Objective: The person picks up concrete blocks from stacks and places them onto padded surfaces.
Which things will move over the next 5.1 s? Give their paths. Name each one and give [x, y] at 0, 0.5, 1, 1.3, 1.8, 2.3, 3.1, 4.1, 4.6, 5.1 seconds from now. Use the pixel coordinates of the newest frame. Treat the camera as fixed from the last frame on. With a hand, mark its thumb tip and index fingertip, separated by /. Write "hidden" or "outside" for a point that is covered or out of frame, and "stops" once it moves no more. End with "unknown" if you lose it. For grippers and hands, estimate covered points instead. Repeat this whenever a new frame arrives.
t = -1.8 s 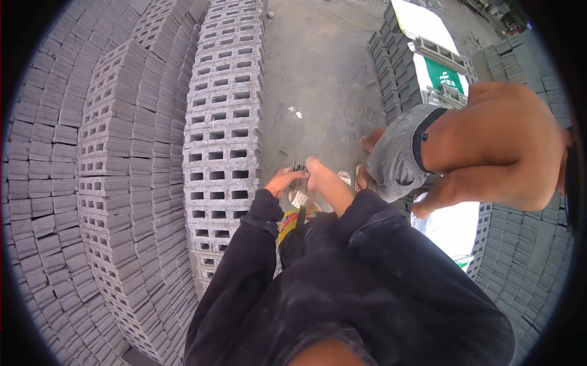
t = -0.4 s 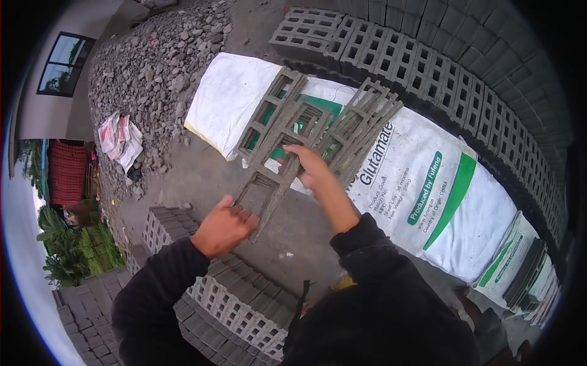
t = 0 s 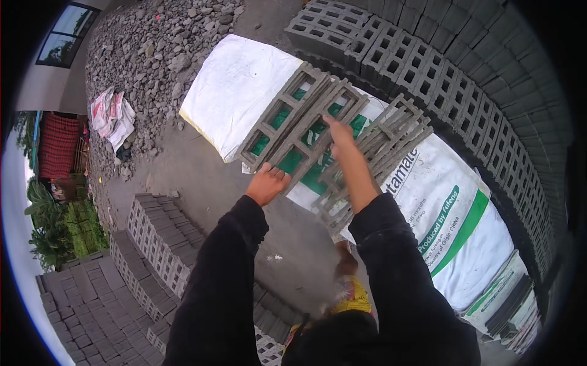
bunch of gray ladder-shaped mold frames: [312, 135] [303, 146] [281, 231] hidden hidden hidden hidden hidden hidden hidden
left hand: [280, 180]/[282, 178] [259, 283]/[252, 278] [339, 358]/[344, 356] [339, 354]/[341, 351] outside outside outside outside outside outside
right hand: [324, 116]/[328, 122] [330, 107]/[336, 113] [268, 291]/[264, 279] [290, 317]/[290, 310] [333, 362]/[331, 362] outside outside outside outside outside

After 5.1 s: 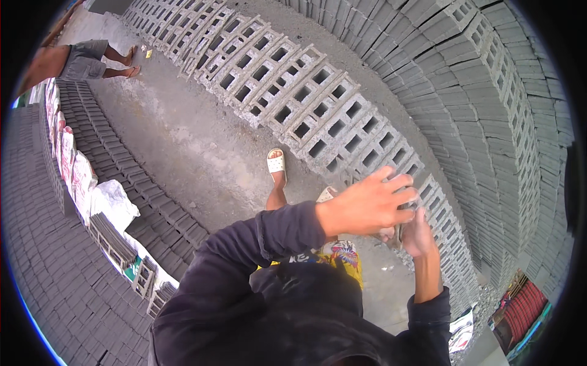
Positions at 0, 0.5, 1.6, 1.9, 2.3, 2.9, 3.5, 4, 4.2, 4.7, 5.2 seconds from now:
bunch of gray ladder-shaped mold frames: [396, 224] [353, 207] [327, 218] [334, 230] [327, 252] [281, 211] [292, 263] [298, 344] [300, 346] [302, 356] [269, 334]
bunch of gray ladder-shaped mold frames: hidden [320, 107] [299, 89] [289, 81] [280, 86] [278, 89] [265, 65] outside [303, 25] [346, 284] [199, 39]
left hand: [393, 230]/[406, 210] [298, 147]/[298, 144] [261, 111]/[261, 108] [245, 96]/[244, 94] [237, 107]/[236, 104] [231, 108]/[236, 106] [247, 63]/[243, 56] outside [377, 73]/[341, 60] [337, 265]/[335, 258] [227, 4]/[213, 17]
right hand: [420, 197]/[394, 201] [367, 223]/[373, 227] [336, 240]/[342, 240] [341, 254]/[348, 254] [334, 273]/[338, 278] [310, 260]/[304, 269] [310, 290]/[308, 294] [306, 353]/[300, 355] [315, 352]/[311, 355] outside [280, 356]/[275, 359]

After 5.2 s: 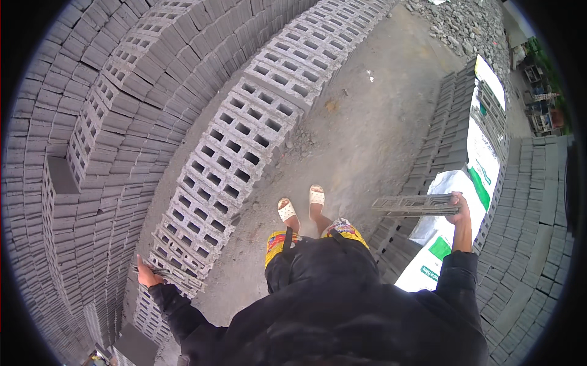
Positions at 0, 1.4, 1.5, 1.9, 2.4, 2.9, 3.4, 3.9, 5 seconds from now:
bunch of gray ladder-shaped mold frames: [415, 206] [403, 187] [384, 169] [442, 148] [469, 218] [492, 209] [512, 189] [482, 167] [484, 165]
bunch of gray ladder-shaped mold frames: [160, 271] [159, 215] [225, 173] [375, 127] [318, 115] [369, 102] [405, 80] [428, 104] [520, 183]
left hand: [137, 254]/[145, 262] [189, 202]/[180, 213] [261, 187]/[250, 195] [341, 132]/[335, 134] [310, 128]/[304, 123] [356, 95]/[348, 93] [399, 73]/[389, 67] [427, 98]/[416, 90] [508, 166]/[510, 173]
right hand: [453, 189]/[457, 195] [410, 163]/[416, 166] [400, 147]/[407, 151] [465, 148]/[466, 153] [501, 196]/[500, 198] [529, 200]/[528, 203] [531, 173]/[530, 175] [473, 144]/[471, 147] [510, 199]/[506, 190]

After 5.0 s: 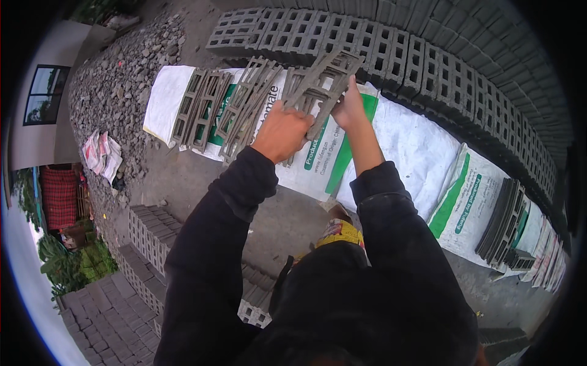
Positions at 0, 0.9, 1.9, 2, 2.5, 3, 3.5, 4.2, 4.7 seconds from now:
bunch of gray ladder-shaped mold frames: [321, 90] [319, 146] hidden hidden hidden hidden hidden hidden hidden
bunch of gray ladder-shaped mold frames: hidden hidden hidden hidden [403, 360] [403, 360] [410, 364] [409, 362] outside
left hand: [298, 136]/[308, 118] [273, 253]/[267, 251] [437, 344]/[436, 340] [433, 352]/[432, 348] [436, 328]/[438, 324] [424, 346]/[422, 347] [431, 346]/[428, 350] [432, 344]/[428, 346] [432, 340]/[431, 340]
right hand: [353, 72]/[333, 73] [260, 203]/[263, 197] [318, 258]/[317, 252] [324, 267]/[323, 261] [382, 348]/[379, 343] [414, 341]/[409, 344] [421, 345]/[418, 347] [422, 344]/[419, 347] [426, 358]/[423, 359]

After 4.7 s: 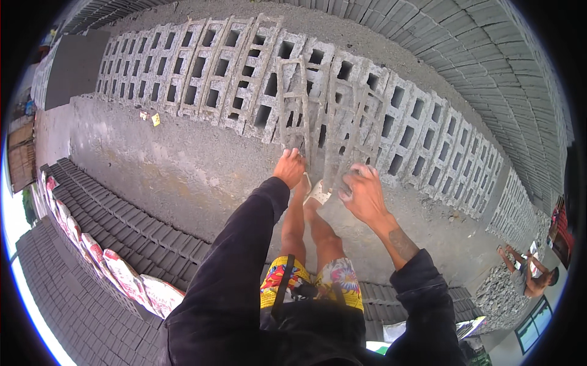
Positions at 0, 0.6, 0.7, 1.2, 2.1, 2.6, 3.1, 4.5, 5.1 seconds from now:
bunch of gray ladder-shaped mold frames: [353, 128] [436, 197] [436, 212] [449, 241] [328, 275] [270, 156] [297, 212] [215, 193] [164, 151]
bunch of gray ladder-shaped mold frames: [249, 71] [249, 71] [249, 71] [249, 71] [249, 71] [265, 65] [250, 65] [237, 71] [207, 68]
left hand: [302, 166]/[300, 158] [334, 185]/[331, 153] [321, 208]/[316, 181] [272, 260]/[262, 250] [339, 265]/[366, 248] [253, 124]/[257, 108] [223, 114]/[226, 108] [204, 112]/[206, 107] [178, 119]/[184, 108]
right hand: [343, 190]/[348, 180] [440, 164]/[433, 175] [433, 187]/[427, 194] [440, 221]/[437, 227] [377, 251]/[353, 208] [316, 235]/[327, 237] [327, 257]/[337, 261] [250, 228]/[255, 234] [197, 179]/[202, 186]

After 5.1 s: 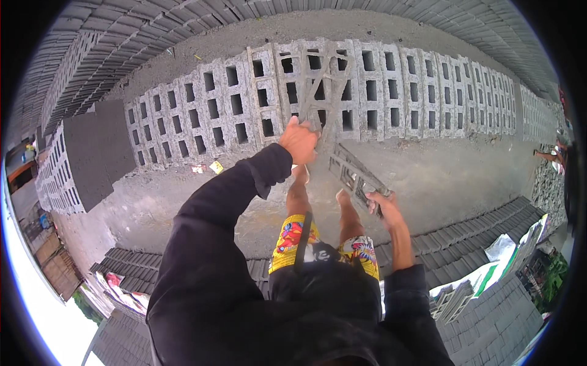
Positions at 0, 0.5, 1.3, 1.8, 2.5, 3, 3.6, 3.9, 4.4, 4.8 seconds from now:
bunch of gray ladder-shaped mold frames: [360, 178] [393, 206] [399, 227] [431, 253] [446, 251] [451, 328] [465, 257] [470, 291] [408, 308] [480, 286]
bunch of gray ladder-shaped mold frames: [323, 91] [229, 54] [248, 94] [188, 95] [425, 200] [388, 180] [447, 158] [437, 199] [215, 29] [474, 235]
left hand: [308, 149]/[307, 137] [249, 93]/[233, 95] [271, 145]/[268, 137] [118, 83]/[113, 97] [399, 239]/[397, 223] [409, 153]/[395, 154] [417, 204]/[409, 187] [426, 185]/[414, 181] [308, 31]/[273, 41] [428, 255]/[417, 245]
right hand: [368, 192]/[372, 196] [400, 221]/[401, 224] [416, 242]/[415, 245] [454, 287]/[449, 297] [468, 255]/[467, 258] [464, 340]/[461, 344] [487, 250]/[485, 253] [486, 297]/[484, 300] [433, 316]/[429, 323] [507, 288]/[502, 293]

